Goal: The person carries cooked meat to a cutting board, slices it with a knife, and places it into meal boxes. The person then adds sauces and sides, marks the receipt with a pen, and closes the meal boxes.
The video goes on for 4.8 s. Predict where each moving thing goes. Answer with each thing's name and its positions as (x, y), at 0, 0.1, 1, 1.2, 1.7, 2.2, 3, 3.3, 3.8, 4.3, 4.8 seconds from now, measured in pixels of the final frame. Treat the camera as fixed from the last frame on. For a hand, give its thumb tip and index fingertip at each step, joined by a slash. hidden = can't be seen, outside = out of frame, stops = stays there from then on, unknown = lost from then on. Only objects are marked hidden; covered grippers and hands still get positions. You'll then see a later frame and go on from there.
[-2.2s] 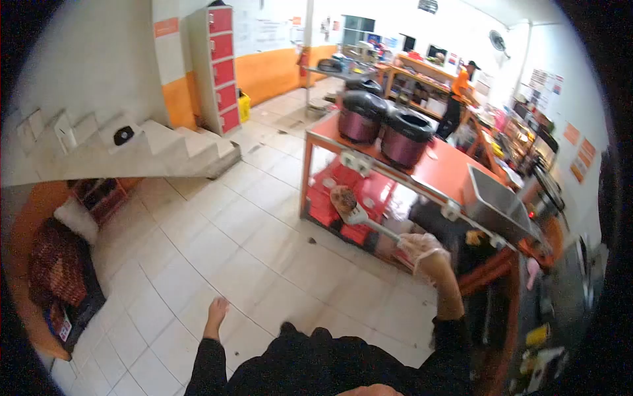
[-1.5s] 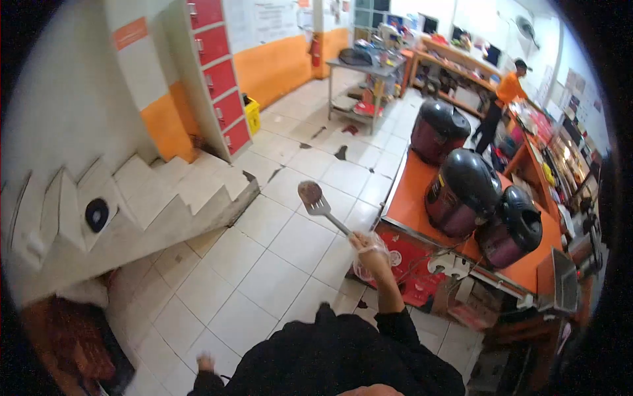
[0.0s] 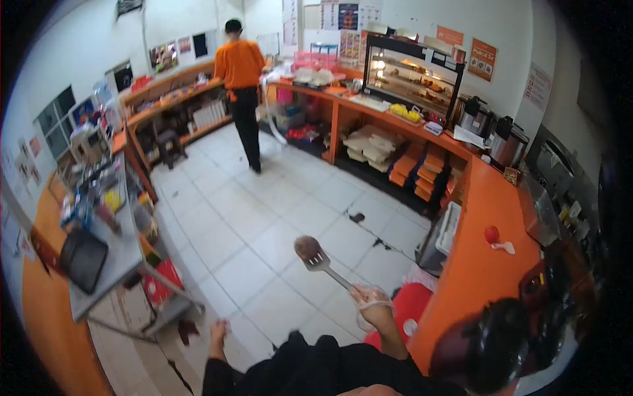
grey slotted spatula: (331, 272) (337, 233) (368, 126) (375, 114) (384, 100) (416, 104) (345, 79) stops
brown meat patty: (307, 247) (316, 212) (360, 117) (368, 108) (372, 97) (373, 96) hidden hidden (371, 96) (369, 102) (370, 102)
left hand: (224, 319)/(224, 320) (217, 321)/(219, 323) (297, 125)/(300, 128) (316, 126)/(318, 129) (323, 109)/(324, 112) (361, 92)/(361, 93) (325, 87)/(324, 87) (320, 88)/(319, 89) (341, 83)/(341, 83) (354, 85)/(355, 86) (368, 97)/(364, 92)
right hand: (354, 292)/(357, 287) (351, 244)/(355, 244) (368, 115)/(370, 119) (376, 104)/(377, 107) (383, 90)/(384, 91) (410, 98)/(413, 100) (343, 75)/(342, 74) (342, 77)/(342, 79) (367, 94)/(373, 92) (366, 99)/(372, 98) (385, 105)/(387, 103)

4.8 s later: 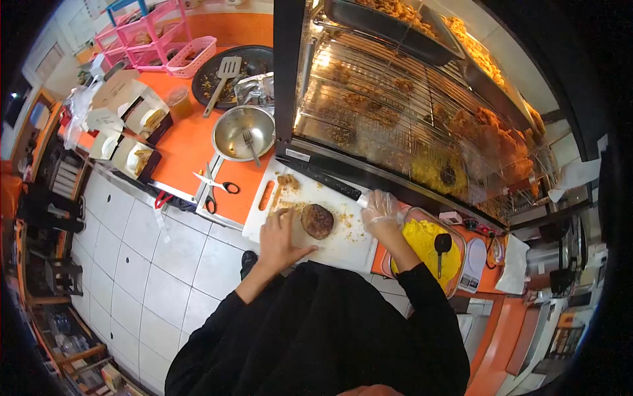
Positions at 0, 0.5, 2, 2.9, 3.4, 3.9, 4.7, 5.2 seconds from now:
white-handled knife: (344, 189) (323, 206) (322, 211) (324, 214) (318, 229) (314, 226) (323, 182) (315, 181)
left hand: (314, 245)/(293, 210) (322, 236)/(301, 200) (292, 201)/(296, 175) (289, 204)/(292, 178) (281, 221)/(284, 193) (281, 220)/(283, 192) (291, 243)/(273, 216) (207, 261)/(190, 254)
right hand: (367, 210)/(370, 191) (353, 243)/(361, 235) (345, 235)/(360, 236) (345, 233)/(358, 225) (346, 252)/(338, 241) (333, 243)/(349, 245) (343, 203)/(353, 180) (308, 228)/(317, 205)

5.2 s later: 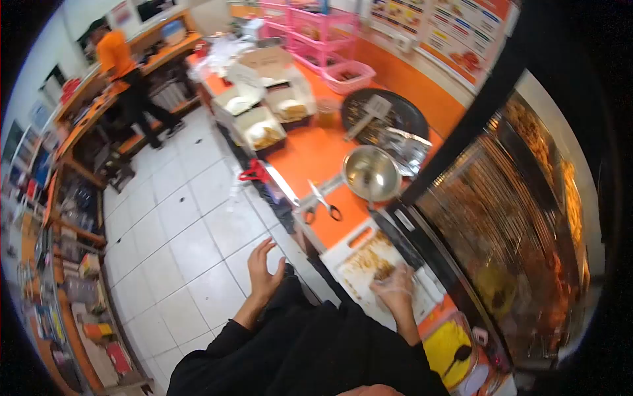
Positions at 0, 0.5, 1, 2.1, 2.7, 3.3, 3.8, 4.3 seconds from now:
brown meat patty: (385, 272) (397, 288) (315, 95) (244, 93) hidden hidden hidden hidden
left hand: (283, 259)/(274, 245) (242, 166)/(239, 158) (234, 102)/(225, 93) (243, 98)/(239, 95) (242, 98)/(242, 92) (245, 67)/(245, 60) (310, 146)/(314, 143) (336, 182)/(341, 181)
right hand: (377, 283)/(396, 268) (389, 283)/(398, 278) (303, 91)/(319, 88) (271, 64)/(269, 59) (338, 151)/(347, 147) (400, 224)/(410, 219) (431, 289)/(440, 280) (425, 301)/(435, 296)

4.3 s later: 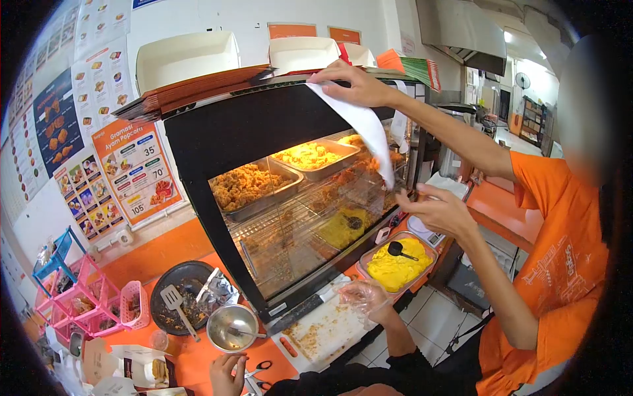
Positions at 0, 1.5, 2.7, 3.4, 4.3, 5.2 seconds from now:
white-handled knife: (305, 308) (305, 308) (305, 308) (305, 308) (312, 306) (313, 332)
golden fried chicken cutlet: hidden hidden hidden (411, 229) (305, 327) (305, 327)
left hand: (241, 360)/(241, 356) (259, 319)/(255, 318) (252, 330)/(244, 331) (366, 326)/(371, 320) (363, 353)/(361, 348) (281, 333)/(277, 335)
right hand: (344, 299)/(341, 292) (390, 129)/(387, 130) (383, 135)/(379, 136) (429, 231)/(425, 223) (342, 297)/(337, 289) (340, 315)/(338, 307)

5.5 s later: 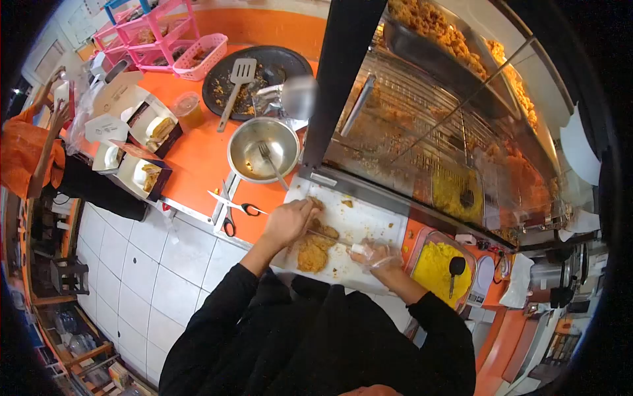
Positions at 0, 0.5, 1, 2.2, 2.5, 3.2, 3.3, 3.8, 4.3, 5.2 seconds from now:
white-handled knife: (326, 237) (328, 241) (323, 243) (316, 247) (313, 253) (315, 267) (315, 267) (351, 215) (337, 236) (337, 236)
golden fried chicken cutlet: (315, 247) (315, 247) (315, 247) (315, 247) (315, 247) (315, 247) (315, 247) (315, 247) (321, 253) (105, 90)
left hand: (315, 211)/(307, 210) (301, 209)/(293, 211) (294, 201)/(284, 206) (289, 209)/(281, 218) (288, 221)/(286, 217) (285, 229)/(278, 235) (287, 226)/(281, 230) (250, 238)/(249, 236) (231, 255)/(229, 256) (89, 163)/(83, 164)
right hand: (349, 257)/(362, 244) (352, 260)/(362, 245) (351, 262)/(366, 249) (345, 263)/(357, 248) (343, 272)/(354, 259) (345, 282)/(336, 272) (343, 284)/(341, 269) (364, 229)/(372, 205) (314, 261)/(313, 230) (110, 104)/(115, 84)

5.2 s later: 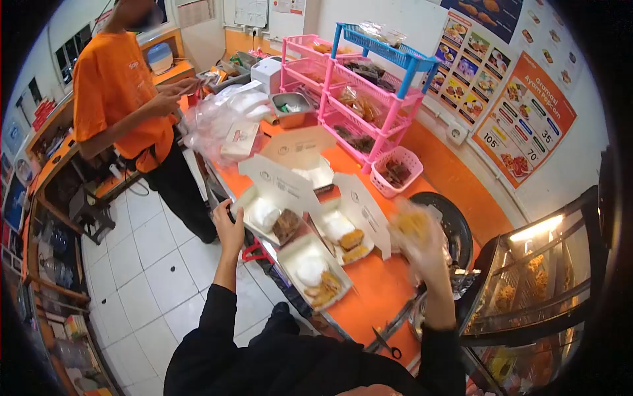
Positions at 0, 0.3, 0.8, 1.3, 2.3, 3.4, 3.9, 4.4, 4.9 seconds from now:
golden fried chicken cutlet: (409, 224) (317, 149) (327, 174) (329, 183) stops
long white paper receipt: hidden hidden hidden hidden hidden (430, 225) (419, 189) (393, 164) (258, 127)
left hand: (241, 209)/(229, 200) (238, 204)/(237, 199) (233, 208)/(235, 202) (244, 199)/(243, 194) unknown
right hand: (393, 236)/(405, 212) (310, 158)/(320, 152) (302, 187)/(299, 182) (301, 167)/(304, 164) outside (465, 340)/(461, 324) (452, 309)/(450, 297) (432, 268)/(432, 257) (386, 130)/(386, 122)

